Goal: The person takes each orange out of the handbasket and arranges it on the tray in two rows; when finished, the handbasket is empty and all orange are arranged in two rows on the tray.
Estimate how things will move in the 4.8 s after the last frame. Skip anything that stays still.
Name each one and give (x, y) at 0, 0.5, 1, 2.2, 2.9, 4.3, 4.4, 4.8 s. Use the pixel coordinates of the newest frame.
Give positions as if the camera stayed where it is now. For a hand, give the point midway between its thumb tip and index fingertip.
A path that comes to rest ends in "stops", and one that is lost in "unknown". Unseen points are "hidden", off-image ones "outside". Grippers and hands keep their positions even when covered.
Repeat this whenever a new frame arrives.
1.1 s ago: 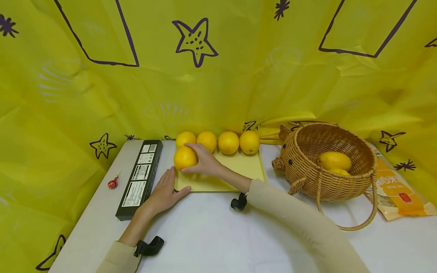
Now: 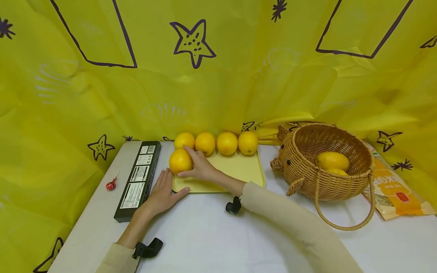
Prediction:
orange: (333, 162) (333, 162) (333, 162) (333, 162) (333, 162) (330, 160) (328, 159) (324, 156)
right hand: (184, 159) (217, 185) (288, 192) (318, 153) (314, 131) (321, 158) (321, 157) (317, 153)

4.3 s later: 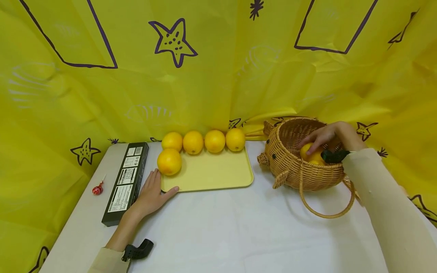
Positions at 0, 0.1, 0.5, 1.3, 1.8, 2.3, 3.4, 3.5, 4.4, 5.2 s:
orange: (312, 152) (311, 152) (306, 149) (299, 142) (300, 137) (302, 134) (302, 125) (303, 124) (263, 108) (202, 151)
right hand: (305, 151) (305, 151) (301, 146) (299, 137) (301, 130) (303, 124) (307, 116) (307, 115) (264, 101) (204, 148)

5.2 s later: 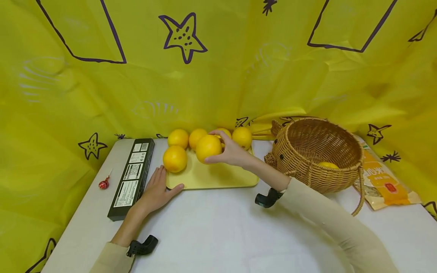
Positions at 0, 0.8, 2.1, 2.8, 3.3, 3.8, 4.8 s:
orange: (209, 149) (198, 156) stops
right hand: (210, 146) (200, 153) (243, 193) (288, 171) (299, 120) (304, 117) (306, 149)

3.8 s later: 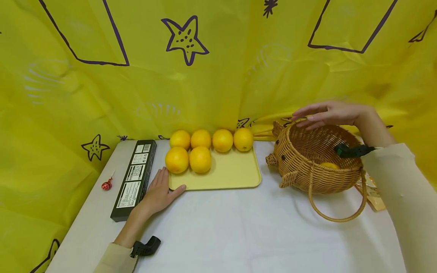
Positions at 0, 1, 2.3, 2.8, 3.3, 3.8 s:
right hand: (305, 118) (308, 149) (305, 149) (296, 152) (299, 161) (304, 166)

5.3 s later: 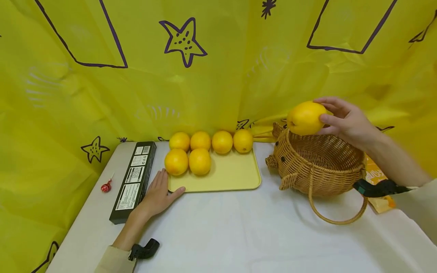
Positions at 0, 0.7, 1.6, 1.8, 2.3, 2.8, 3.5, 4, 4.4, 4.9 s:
orange: (307, 118) (270, 147) (255, 171) (256, 168) (247, 179) (241, 182) (244, 181) (235, 160) (229, 156) (225, 161)
right hand: (321, 111) (280, 143) (263, 164) (264, 160) (255, 172) (247, 178) (248, 174) (239, 157) (232, 152) (226, 158)

